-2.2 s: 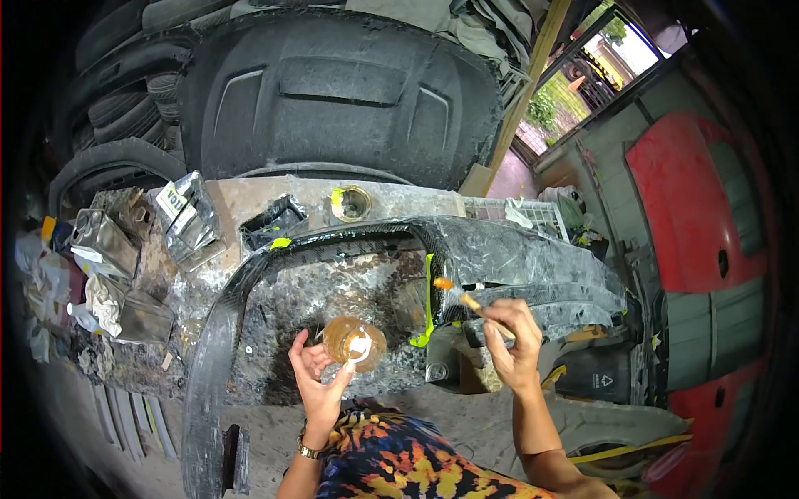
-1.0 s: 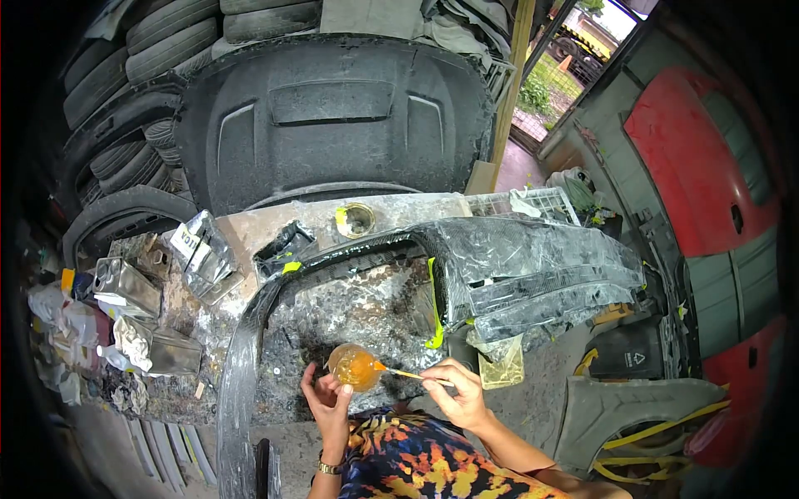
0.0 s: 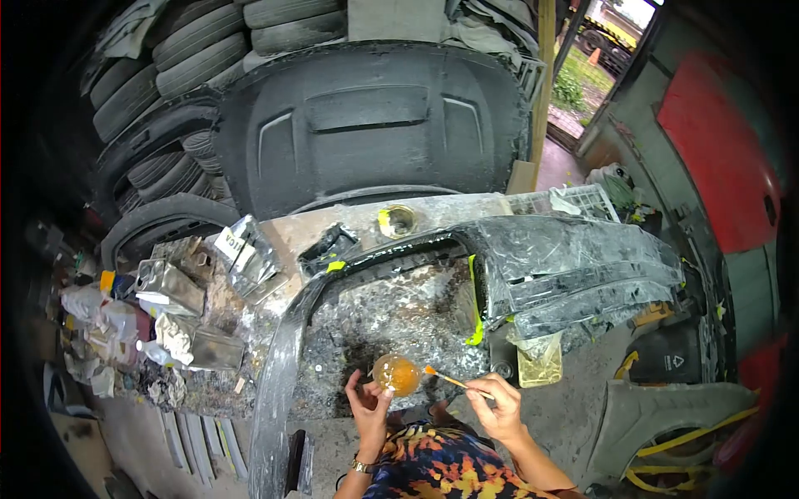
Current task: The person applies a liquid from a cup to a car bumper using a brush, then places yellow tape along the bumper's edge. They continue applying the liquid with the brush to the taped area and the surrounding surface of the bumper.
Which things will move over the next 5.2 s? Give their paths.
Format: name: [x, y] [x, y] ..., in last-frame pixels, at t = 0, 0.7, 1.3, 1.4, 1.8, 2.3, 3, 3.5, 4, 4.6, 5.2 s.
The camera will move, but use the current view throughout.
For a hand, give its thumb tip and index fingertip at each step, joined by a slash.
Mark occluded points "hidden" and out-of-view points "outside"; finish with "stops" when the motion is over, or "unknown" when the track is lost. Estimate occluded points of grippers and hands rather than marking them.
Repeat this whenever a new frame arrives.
clear plastic cup of amber resin: [396, 374] [370, 388] [371, 394] [373, 396] [380, 391] stops
small wooden-handled brush with orange bristles: [458, 383] [413, 328] [388, 287] [388, 285] [384, 287] [371, 284] [375, 275] [370, 282] [373, 284] [373, 283] [409, 269]
left hand: [389, 391]/[358, 373] [365, 401]/[341, 393] [364, 406]/[338, 400] [364, 407]/[337, 400] [374, 404]/[346, 391] stops
right hand: [468, 392]/[469, 385] [423, 340]/[419, 333] [402, 294]/[396, 294] [402, 293]/[395, 293] [396, 295]/[390, 294] [385, 291]/[379, 291] [388, 288]/[388, 280] [380, 295]/[381, 284] [384, 296]/[384, 285] [383, 295]/[382, 285] [416, 282]/[417, 276]

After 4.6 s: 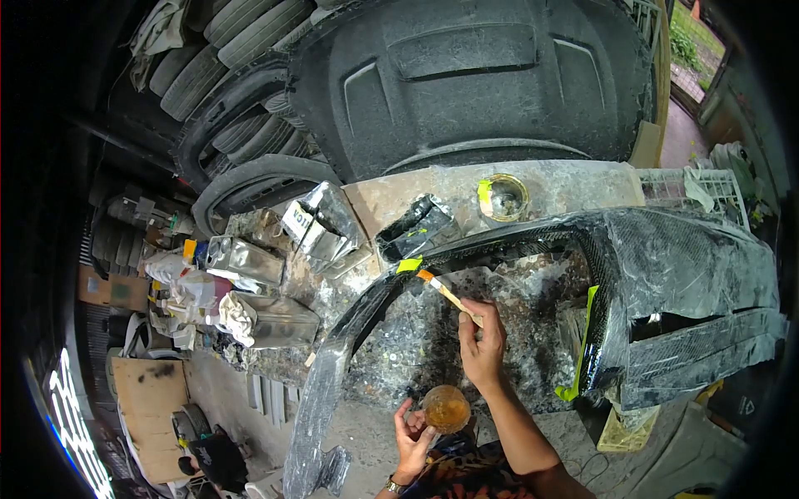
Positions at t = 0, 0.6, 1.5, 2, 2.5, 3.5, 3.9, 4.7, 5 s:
small wooden-handled brush with orange bristles: [452, 298] [505, 281] [506, 280] [464, 286] [520, 277] [547, 269] [511, 281] [559, 270] [560, 269]
right hand: [463, 316]/[463, 302] [512, 302]/[514, 292] [527, 304]/[504, 302] [485, 310]/[468, 312] [533, 302]/[515, 300] [556, 297]/[539, 293] [527, 306]/[509, 307] [555, 298]/[542, 291] [556, 298]/[541, 292]

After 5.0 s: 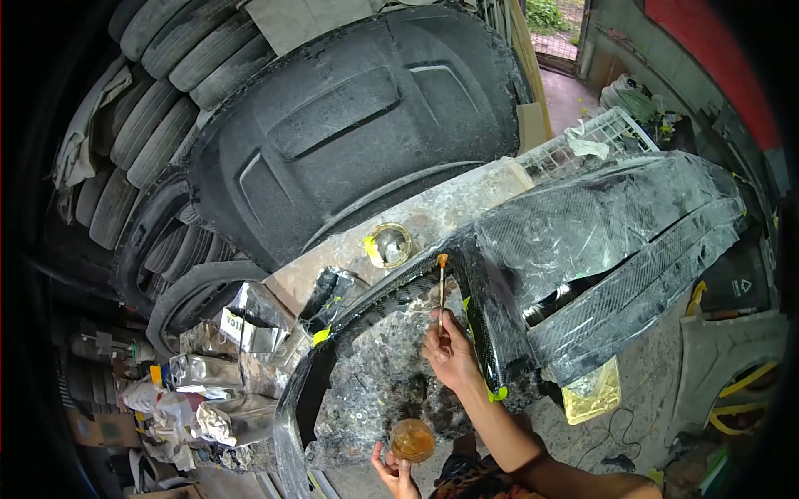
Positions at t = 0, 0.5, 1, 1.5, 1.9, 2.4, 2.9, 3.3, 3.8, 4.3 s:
clear plastic cup of amber resin: [413, 440] [412, 441] [411, 443] [410, 445] [408, 450] [403, 447] [405, 446] [402, 446] [396, 442] [395, 435]
small wooden-handled brush with orange bristles: [442, 292] [430, 301] [437, 307] [444, 350] [439, 292] [438, 299] [433, 306] [435, 316] [421, 407] [445, 467]
right hand: [448, 317]/[433, 318] [442, 322]/[427, 322] [446, 327]/[431, 329] [453, 367]/[440, 370] [444, 315]/[434, 315] [440, 322]/[431, 319] [435, 326]/[427, 326] [439, 335]/[430, 334] [435, 422]/[424, 415] [464, 475]/[468, 466]

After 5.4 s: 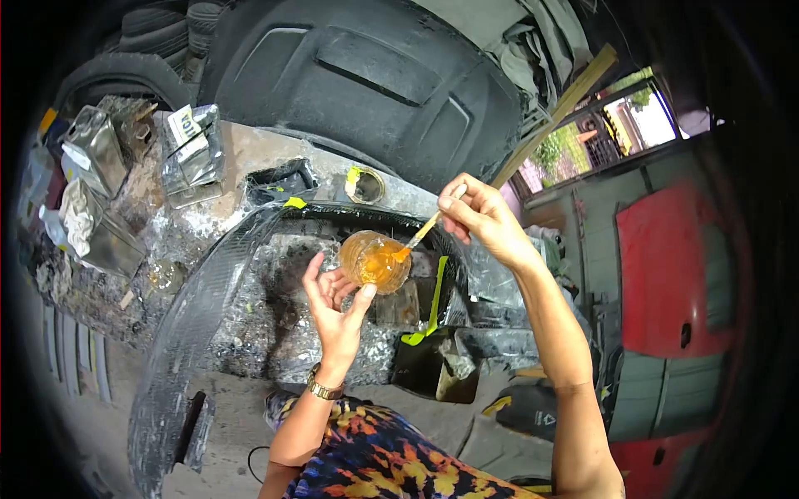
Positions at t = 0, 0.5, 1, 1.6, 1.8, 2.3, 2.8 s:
clear plastic cup of amber resin: [375, 262] [350, 283] [343, 287] [337, 293] stops
left hand: [370, 289]/[320, 256] [349, 304]/[306, 278] [340, 307]/[299, 283] [334, 314]/[294, 291] stops
right hand: [443, 200]/[444, 208] [427, 207]/[429, 201] [427, 217]/[425, 209] [424, 225]/[421, 218] [434, 232]/[429, 224] [436, 224]/[432, 216] [442, 213]/[439, 206]

